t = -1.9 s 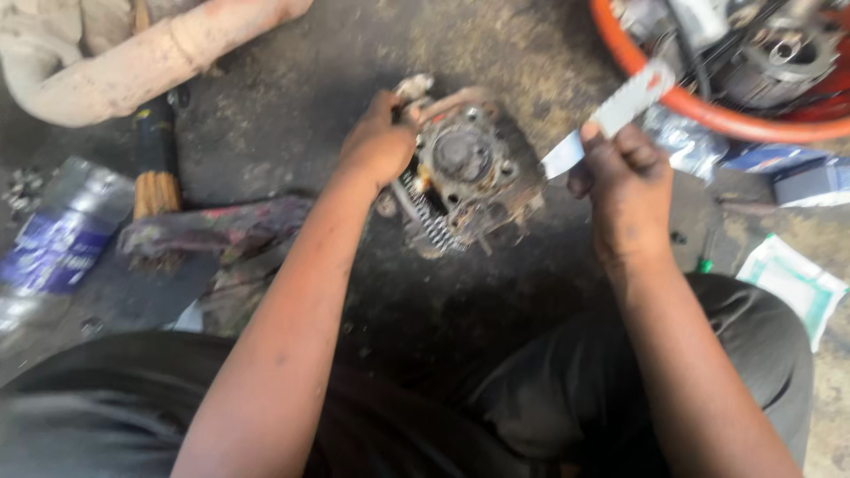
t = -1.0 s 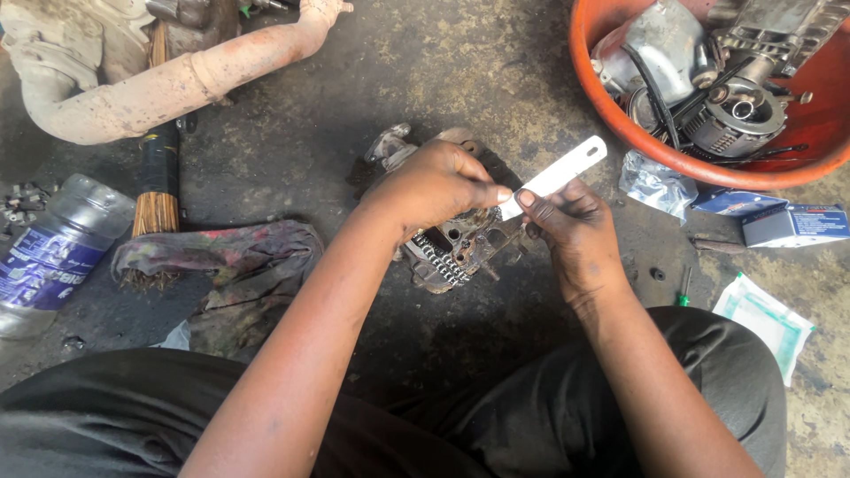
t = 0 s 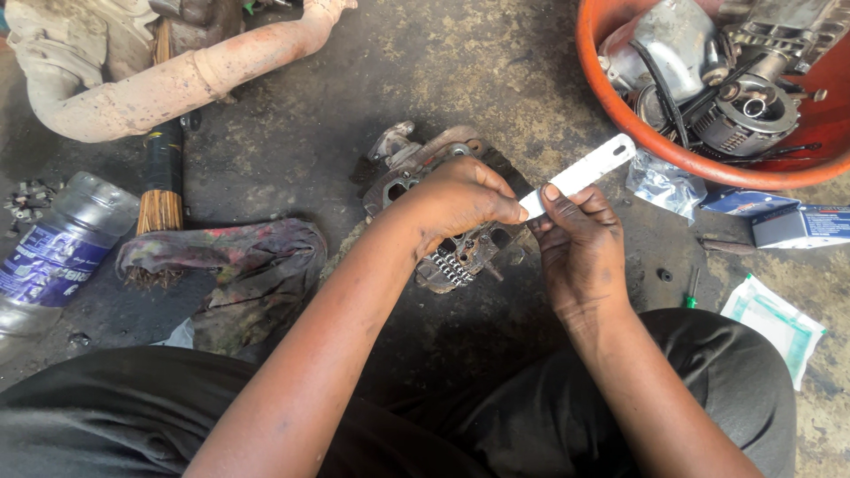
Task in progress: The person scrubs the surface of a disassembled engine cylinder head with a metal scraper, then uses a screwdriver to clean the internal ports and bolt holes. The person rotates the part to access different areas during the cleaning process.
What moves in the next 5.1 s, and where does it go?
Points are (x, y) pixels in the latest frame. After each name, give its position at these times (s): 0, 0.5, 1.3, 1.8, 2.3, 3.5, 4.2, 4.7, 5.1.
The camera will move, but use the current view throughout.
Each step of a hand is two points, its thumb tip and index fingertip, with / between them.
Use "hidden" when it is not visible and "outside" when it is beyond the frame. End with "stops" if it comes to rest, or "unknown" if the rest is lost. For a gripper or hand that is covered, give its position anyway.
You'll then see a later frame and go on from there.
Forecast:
flat metal scraper blade: (576, 177) (665, 151) (662, 145) (660, 145) (620, 181) (585, 170) (523, 170) (516, 146) (545, 132)
dirty grey and pink rag: (242, 263) (242, 263) (247, 242) (254, 242) (272, 231) stops
engine cylinder head: (449, 210) (449, 210) (449, 210) (449, 210) (449, 210) (432, 206) (441, 209) stops
left hand: (521, 216)/(518, 215) (352, 114)/(380, 107) (303, 203)/(263, 187) (326, 209)/(304, 196) (362, 124)/(345, 123) (432, 142)/(387, 137) stops
right hand: (551, 192)/(569, 199) (636, 164)/(650, 162) (635, 157)/(646, 154) (632, 158)/(642, 159) (585, 186)/(602, 173) (544, 183)/(542, 178) (507, 188)/(505, 179) (501, 172)/(522, 176) (519, 155)/(529, 153)

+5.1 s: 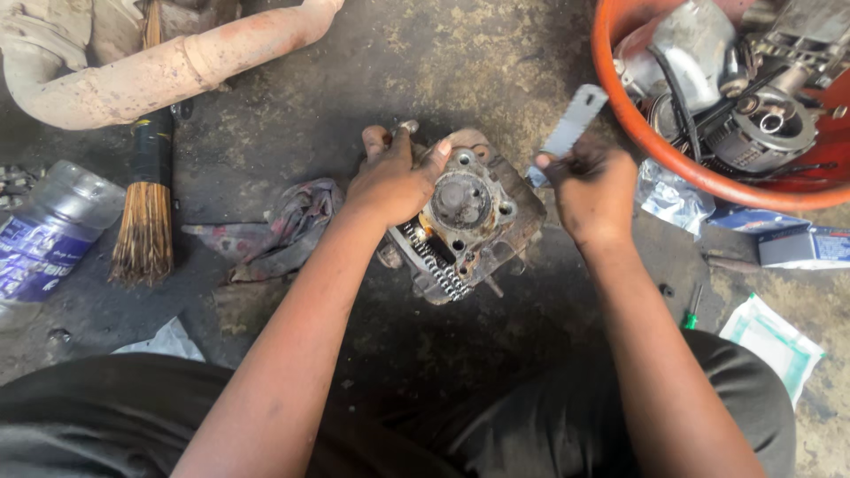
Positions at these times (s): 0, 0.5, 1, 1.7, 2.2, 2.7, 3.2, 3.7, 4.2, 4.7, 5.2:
flat metal scraper blade: (566, 135) (517, 162) (493, 162) (587, 123) (579, 121) (727, 90) (568, 132) (565, 100) (532, 121) (539, 114) (555, 119)
engine cylinder head: (456, 215) (455, 233) (454, 228) (461, 213) (461, 213) (461, 213) (461, 213) (463, 216) (459, 219) stops
left hand: (447, 146)/(399, 128) (448, 151)/(399, 143) (445, 150)/(398, 144) (527, 164)/(510, 158) (528, 171)/(526, 174) (341, 100)/(297, 83) (363, 144)/(345, 84) (436, 140)/(385, 133) (440, 144)/(381, 129) (441, 149)/(380, 134) (435, 149)/(379, 134)
right hand: (537, 159)/(546, 157) (508, 192)/(512, 175) (522, 192)/(511, 175) (564, 158)/(565, 158) (548, 146)/(553, 156) (688, 108)/(688, 125) (540, 163)/(549, 158) (544, 141)/(544, 128) (515, 150)/(538, 161) (522, 145)/(542, 153) (529, 161)/(532, 156)

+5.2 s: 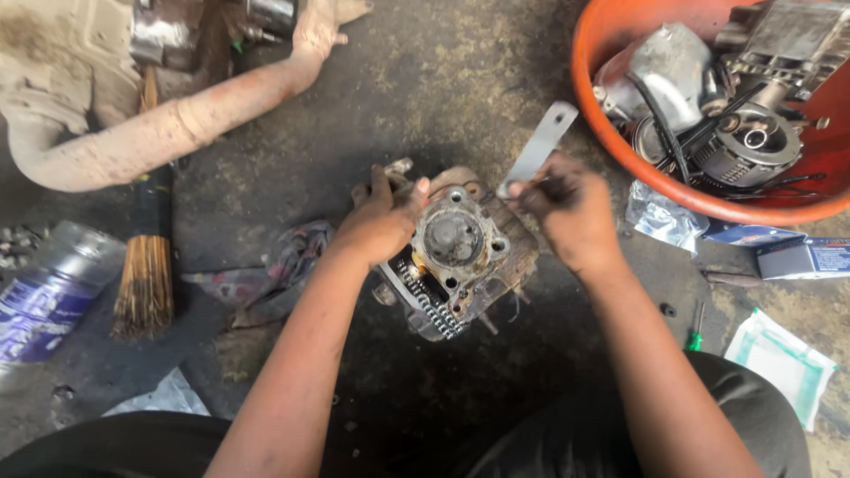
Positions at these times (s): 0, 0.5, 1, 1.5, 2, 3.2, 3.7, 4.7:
flat metal scraper blade: (537, 150) (455, 167) (580, 149) (602, 131) (601, 137) (666, 277) stops
small green-handled screwdriver: (697, 331) (697, 331) hidden hidden hidden (712, 342) (577, 205) (561, 245)
left hand: (423, 182)/(370, 168) (396, 155)/(385, 172) (412, 172)/(405, 146) (482, 217)/(486, 217) (449, 219)/(497, 211) (431, 157)/(421, 132) (413, 168)/(387, 174) (408, 169)/(378, 179)
right hand: (514, 191)/(517, 186) (495, 218)/(479, 172) (554, 191)/(558, 187) (563, 171)/(570, 168) (562, 173)/(572, 176) (715, 366)/(720, 362) (591, 204)/(599, 199) (553, 253)/(560, 238)

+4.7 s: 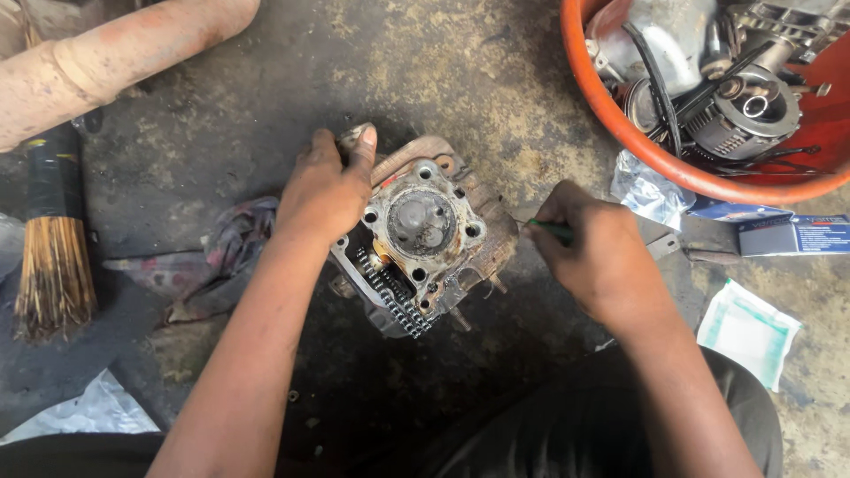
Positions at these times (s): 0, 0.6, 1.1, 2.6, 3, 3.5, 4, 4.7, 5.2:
small green-handled screwdriver: (547, 228) (539, 241) (532, 245) (531, 243) (530, 242) (534, 239) (534, 228) stops
right hand: (538, 236)/(547, 219) (524, 247)/(523, 239) (520, 242)/(520, 241) (528, 244)/(525, 242) (522, 243)/(523, 239) (527, 234)/(529, 234) (527, 235)/(526, 233) (527, 234)/(527, 234) (538, 228)/(533, 225)

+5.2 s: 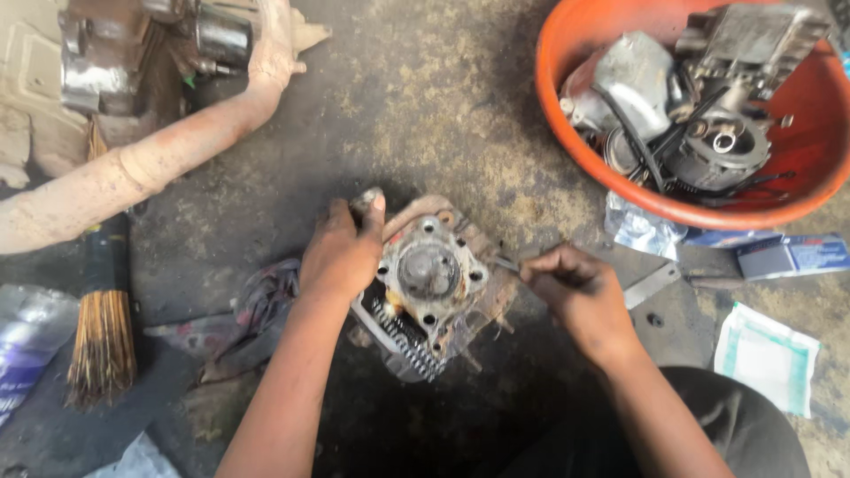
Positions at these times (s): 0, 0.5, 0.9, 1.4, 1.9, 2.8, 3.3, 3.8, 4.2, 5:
small green-handled screwdriver: (531, 272) (536, 267) (532, 268) (531, 263) (520, 272) (511, 262) (519, 259) (507, 254) (509, 256) (499, 253)
right hand: (538, 270)/(533, 268) (529, 269)/(529, 268) (526, 268)/(527, 269) (526, 273)/(523, 269) (519, 272)/(519, 272) (510, 264)/(510, 260) (518, 262)/(519, 258) (503, 257)/(501, 257) (502, 260)/(495, 249) (494, 253)/(487, 247)

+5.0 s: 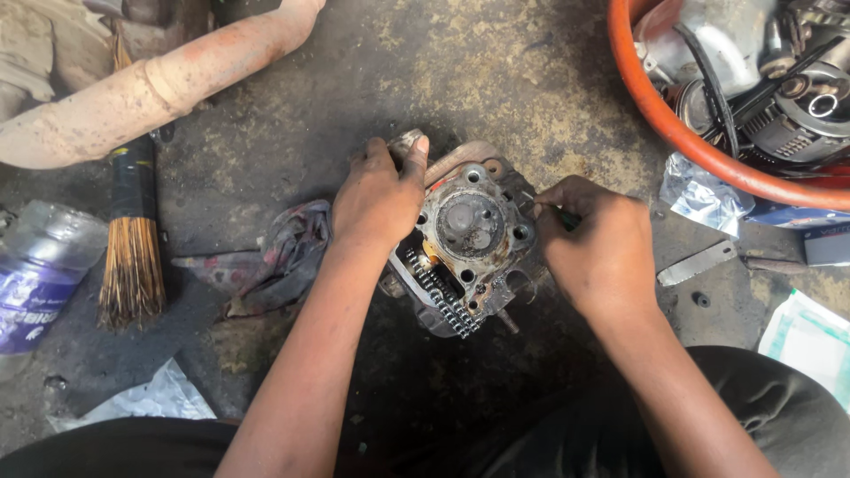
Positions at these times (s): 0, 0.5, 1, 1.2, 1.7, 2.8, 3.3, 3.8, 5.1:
small green-handled screwdriver: (555, 210) (554, 216) (558, 217) (554, 220) (542, 200) (600, 178) (615, 161) (627, 160) (607, 184)
left hand: (422, 140)/(381, 150) (421, 138)/(379, 146) (421, 141)/(381, 151) (421, 141)/(379, 150) (421, 143)/(380, 153) (323, 121)/(330, 111) (311, 338)/(297, 343) (315, 374)/(302, 379) (578, 187)/(567, 186)
right hand: (549, 210)/(542, 202) (546, 205)/(542, 194) (546, 213)/(545, 208) (541, 216)/(538, 211) (533, 198)/(529, 194) (584, 181)/(594, 176) (605, 168)/(615, 163) (622, 162)/(631, 160) (604, 187)/(603, 180)

